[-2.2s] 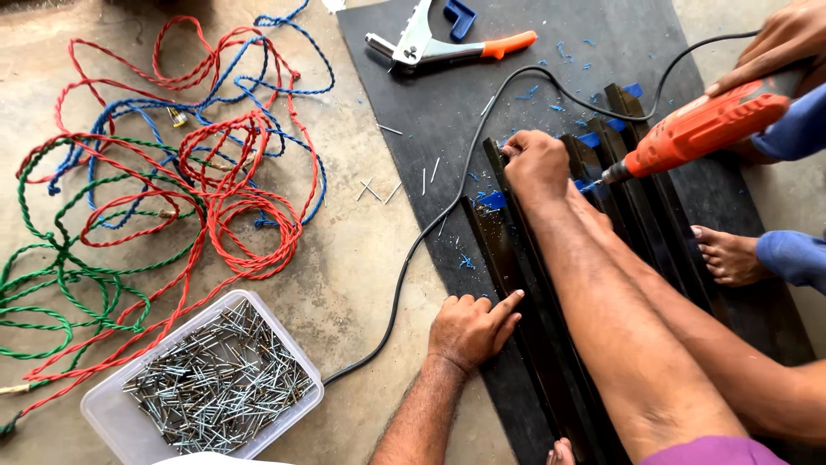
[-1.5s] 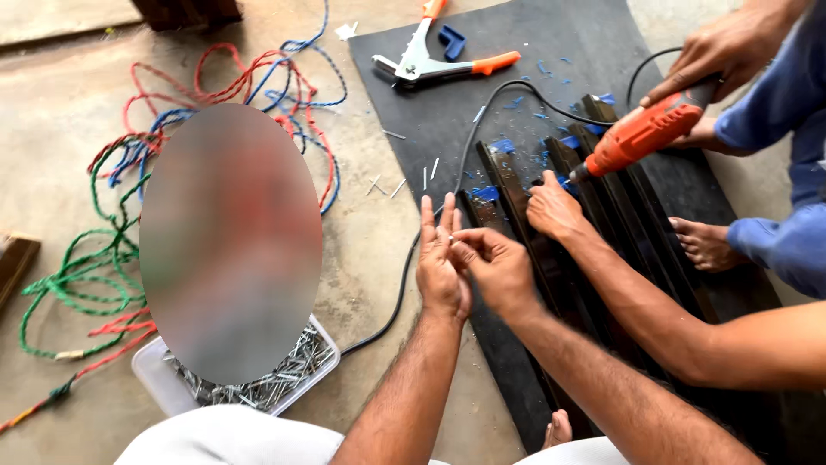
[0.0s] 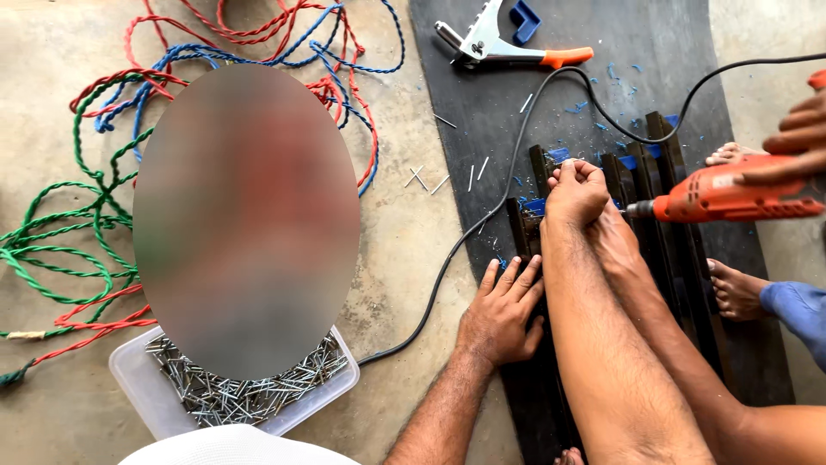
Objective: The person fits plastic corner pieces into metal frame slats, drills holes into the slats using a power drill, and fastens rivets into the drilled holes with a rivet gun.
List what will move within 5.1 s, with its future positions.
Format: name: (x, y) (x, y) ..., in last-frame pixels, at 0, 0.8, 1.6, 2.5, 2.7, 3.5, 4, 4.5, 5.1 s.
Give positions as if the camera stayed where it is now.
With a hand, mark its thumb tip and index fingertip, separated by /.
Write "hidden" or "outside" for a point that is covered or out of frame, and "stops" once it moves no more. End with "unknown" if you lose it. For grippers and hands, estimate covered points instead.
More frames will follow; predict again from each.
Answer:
rivet gun with orange handles: (503, 41) (503, 41) outside (601, 304) (597, 290) (600, 286) (597, 284) (593, 285) (574, 293)
left hand: (535, 324)/(543, 273) (534, 322)/(544, 277) (535, 327)/(540, 273) (564, 308)/(572, 335) (562, 296)/(570, 326) (565, 289)/(575, 320) (564, 287)/(575, 319) (562, 287)/(575, 318) (588, 274)/(575, 294)
right hand: (568, 162)/(570, 164) (545, 126)/(554, 102) outside (630, 332)/(628, 286) (627, 312)/(625, 273) (631, 300)/(626, 263) (625, 295)/(620, 258) (620, 292)/(616, 259) (593, 288)/(585, 277)

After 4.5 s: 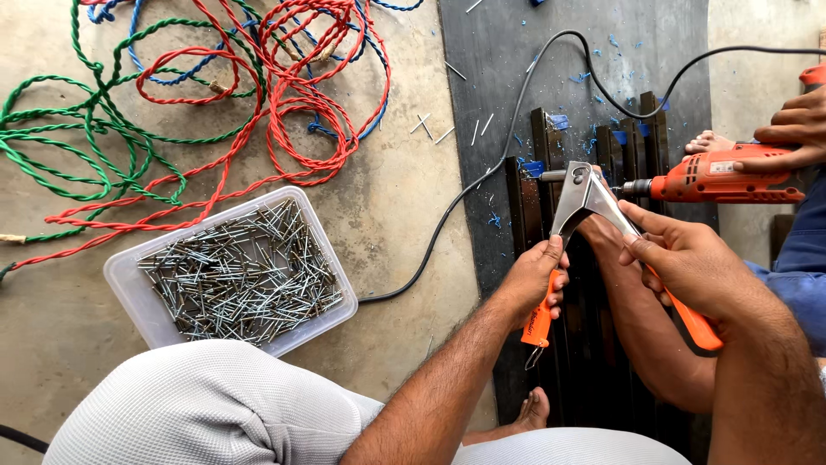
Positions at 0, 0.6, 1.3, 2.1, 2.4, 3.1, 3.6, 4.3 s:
rivet gun with orange handles: (589, 232) (563, 242) (552, 239) (552, 237) (554, 246) (556, 241) (553, 243) (565, 252)
left hand: (556, 234)/(562, 266) (584, 222)/(559, 247) (571, 212)/(539, 243) (582, 236)/(549, 249) (580, 241)/(547, 253) (578, 247)/(553, 250) (578, 249)/(549, 253) (543, 242)/(544, 229)
right hand: (619, 238)/(614, 208) (585, 237)/(576, 227) (574, 261)/(511, 281) (571, 250)/(534, 271) (584, 262)/(524, 276) (587, 267)/(548, 260) (579, 271)/(539, 259) (590, 264)/(543, 296)

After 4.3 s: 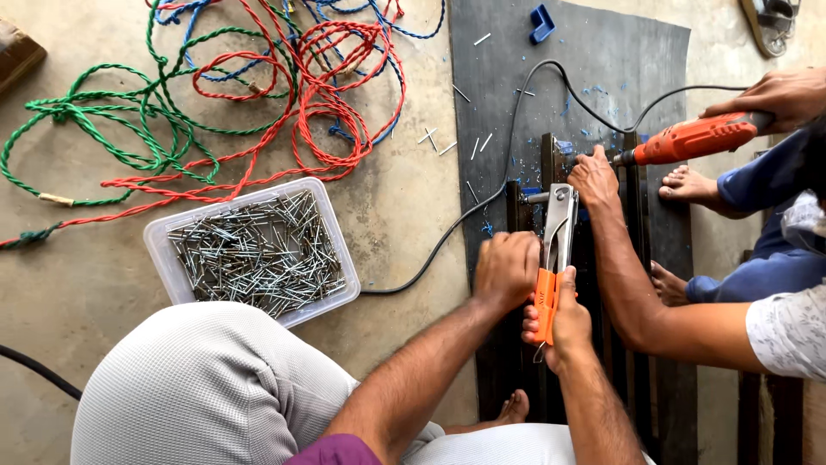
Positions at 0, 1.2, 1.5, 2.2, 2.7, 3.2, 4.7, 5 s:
rivet gun with orange handles: (555, 258) (606, 239) (588, 251) (568, 247) (564, 246) (556, 246) (544, 246) (566, 243)
left hand: (536, 252)/(536, 241) (531, 218)/(566, 228) (570, 240)/(585, 253) (551, 241)/(561, 268) (548, 239)/(558, 266) (557, 240)/(549, 265) (561, 258)/(539, 279) (551, 236)/(539, 263)
right hand: (577, 269)/(535, 299) (640, 328)/(605, 312) (612, 299)/(595, 288) (582, 280)/(574, 272) (583, 277)/(574, 270) (570, 274)/(563, 267) (547, 276)/(514, 297) (604, 256)/(589, 269)

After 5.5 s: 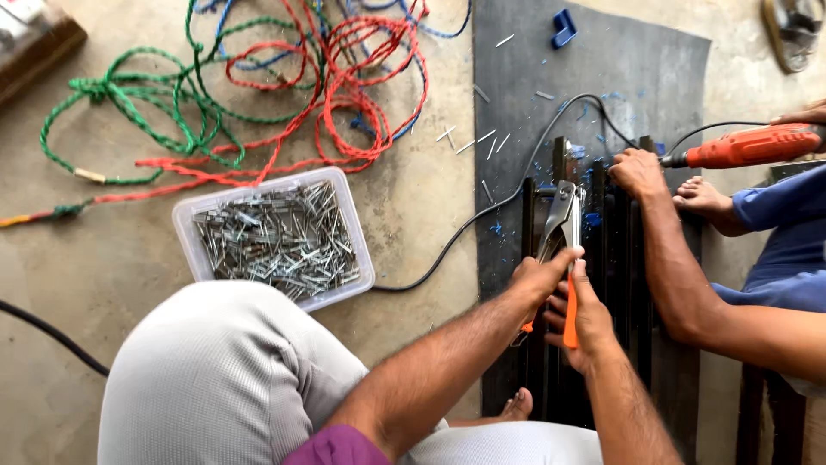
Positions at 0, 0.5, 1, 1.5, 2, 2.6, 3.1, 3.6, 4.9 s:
rivet gun with orange handles: (560, 252) (557, 256) (563, 257) (564, 257) (559, 261) (559, 255) (575, 275) (587, 276) (655, 207)
left hand: (580, 251)/(553, 279) (577, 252)/(558, 282) (589, 260)/(555, 287) (589, 262)/(557, 284) (583, 268)/(553, 287) (582, 259)/(546, 275) (524, 334)/(532, 315) (529, 317)/(523, 331) (607, 239)/(596, 227)
right hand: (580, 268)/(555, 283) (577, 271)/(527, 298) (591, 283)/(523, 310) (579, 287)/(520, 305) (540, 310)/(532, 304) (538, 306)/(531, 304) (559, 323)/(529, 311) (621, 306)/(615, 309) (700, 218)/(690, 206)

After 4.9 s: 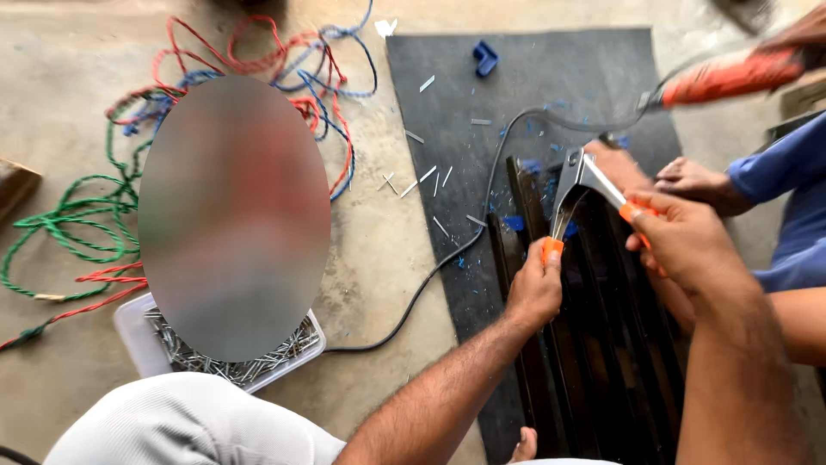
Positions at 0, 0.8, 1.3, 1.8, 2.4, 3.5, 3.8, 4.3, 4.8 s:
rivet gun with orange handles: (589, 207) (573, 194) (572, 193) (567, 194) (546, 212) (551, 214) (535, 220) stops
left hand: (554, 250)/(547, 238) (545, 245)/(539, 236) (545, 246)/(539, 237) (541, 245)/(533, 235) (543, 225)/(494, 234) (555, 239)/(542, 264) (561, 260)/(551, 268) (546, 249)/(528, 269) (540, 241)/(551, 269)
right hand: (627, 210)/(621, 198) (612, 202)/(607, 191) (623, 205)/(612, 191) (613, 201)/(603, 191) (550, 221)/(534, 241) (551, 219)/(564, 243) (540, 226)/(530, 241) (528, 239)/(521, 251) (529, 237)/(529, 250)

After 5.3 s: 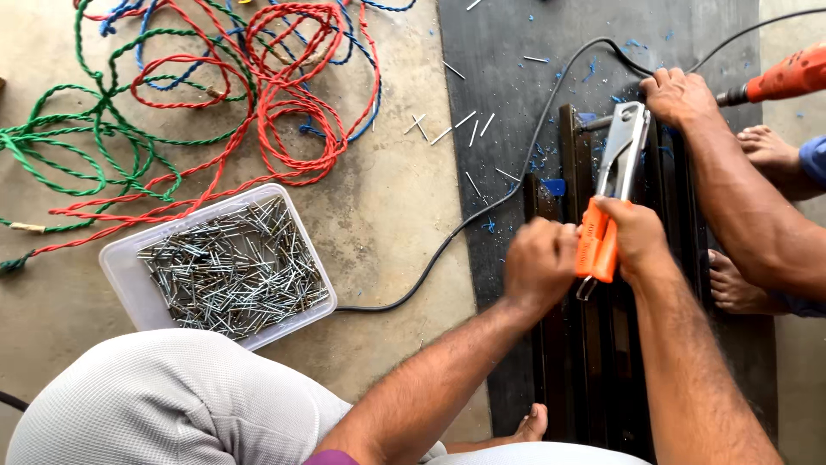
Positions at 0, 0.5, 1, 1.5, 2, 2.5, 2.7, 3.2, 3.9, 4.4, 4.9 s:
rivet gun with orange handles: (612, 187) (612, 175) (624, 172) (608, 170) (643, 158) (604, 177) (629, 181) (655, 231) (664, 167) (643, 156) (642, 155)
left hand: (569, 231)/(563, 240) (581, 283)/(587, 257) (580, 275)/(591, 248) (571, 283)/(593, 264) (603, 196)/(579, 199) (605, 193)/(564, 221) (614, 213)/(571, 228) (569, 254)/(591, 287) (603, 206)/(610, 211) (592, 188)/(599, 196) (593, 187)/(598, 196)
right hand: (600, 198)/(590, 208) (596, 183)/(591, 195) (615, 175)/(602, 187) (627, 176)/(628, 180) (682, 141)/(693, 158) (597, 180)/(598, 188) (641, 196)/(621, 188) (706, 278)/(691, 237) (707, 187)/(707, 158) (689, 167)/(684, 143) (690, 164)/(687, 140)

